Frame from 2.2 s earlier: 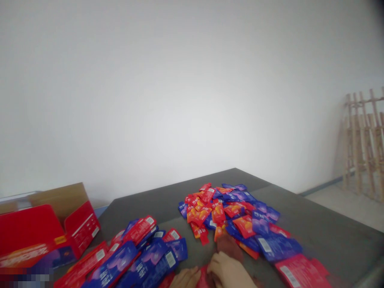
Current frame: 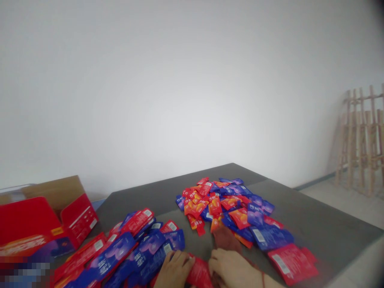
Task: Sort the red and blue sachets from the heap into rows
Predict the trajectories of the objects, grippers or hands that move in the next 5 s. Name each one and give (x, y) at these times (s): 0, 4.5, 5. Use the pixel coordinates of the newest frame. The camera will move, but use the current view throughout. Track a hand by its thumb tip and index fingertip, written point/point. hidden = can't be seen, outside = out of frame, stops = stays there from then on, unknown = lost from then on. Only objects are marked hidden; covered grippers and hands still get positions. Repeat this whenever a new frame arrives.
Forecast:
brown cloth: (226, 242) (234, 240) (238, 242)
red sachet: (199, 274) (135, 254) (135, 254)
left hand: (192, 284)/(196, 265) (203, 269)/(210, 251) unknown
right hand: (215, 278)/(212, 278) (227, 260)/(220, 260) (225, 263)/(218, 268)

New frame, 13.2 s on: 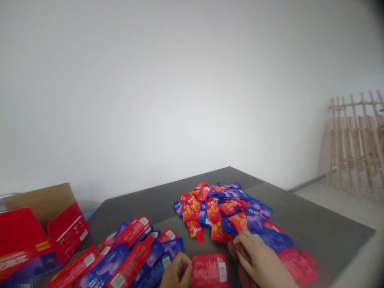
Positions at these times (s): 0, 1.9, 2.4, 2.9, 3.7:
brown cloth: (241, 264) (227, 252) (233, 247) (237, 252) (234, 247)
red sachet: (209, 270) (196, 284) (208, 279) (213, 274) (210, 279)
left hand: (188, 266)/(189, 273) outside/(199, 276) outside/(201, 275) (197, 287)/(200, 276) outside/(200, 274)
right hand: (240, 250)/(235, 255) (208, 266)/(203, 270) (223, 271)/(219, 274) (236, 279)/(229, 282) (226, 267)/(220, 270)

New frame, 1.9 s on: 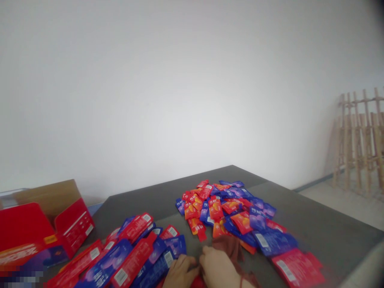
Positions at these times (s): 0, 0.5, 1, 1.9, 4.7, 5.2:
brown cloth: (229, 250) (235, 246) (239, 250) (236, 245) (228, 264) (234, 257)
red sachet: (197, 280) (210, 276) (215, 271) (212, 276) (204, 266) (200, 273)
left hand: outside/(201, 273) outside/(203, 271) (198, 284)/(202, 273) outside/(201, 271) (191, 266)/(198, 257) outside/(202, 267)
right hand: (210, 264)/(205, 267) (225, 269)/(220, 271) (238, 277)/(230, 280) (227, 265)/(221, 267) (225, 260)/(217, 261) (211, 273)/(205, 271)

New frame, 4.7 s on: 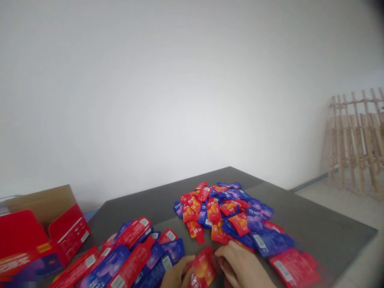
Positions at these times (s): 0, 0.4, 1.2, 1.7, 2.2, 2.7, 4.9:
brown cloth: (226, 267) (232, 260) (222, 254) (226, 257) (240, 252) (234, 246) hidden
red sachet: (202, 270) (198, 278) (189, 276) (196, 275) (203, 273) (203, 273) hidden
left hand: (190, 271)/(196, 261) outside/(200, 271) (185, 273)/(193, 263) unknown
right hand: (223, 263)/(215, 265) (209, 276)/(204, 276) (194, 269)/(189, 271) (205, 268)/(199, 273) (218, 251)/(211, 250) (219, 252)/(214, 252) unknown

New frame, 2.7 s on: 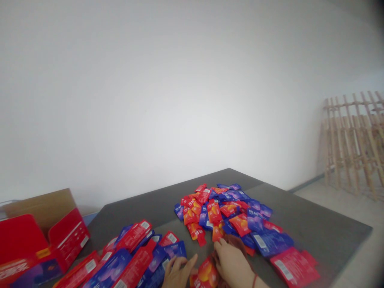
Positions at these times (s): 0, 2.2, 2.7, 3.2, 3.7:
red sachet: (205, 275) hidden (169, 261) stops
red sachet: (196, 232) (196, 232) (197, 244) (201, 283) (205, 279)
left hand: outside/(197, 256) (179, 247)/(188, 238) (193, 258)/(198, 258) (190, 282)/(198, 269) outside/(198, 277)

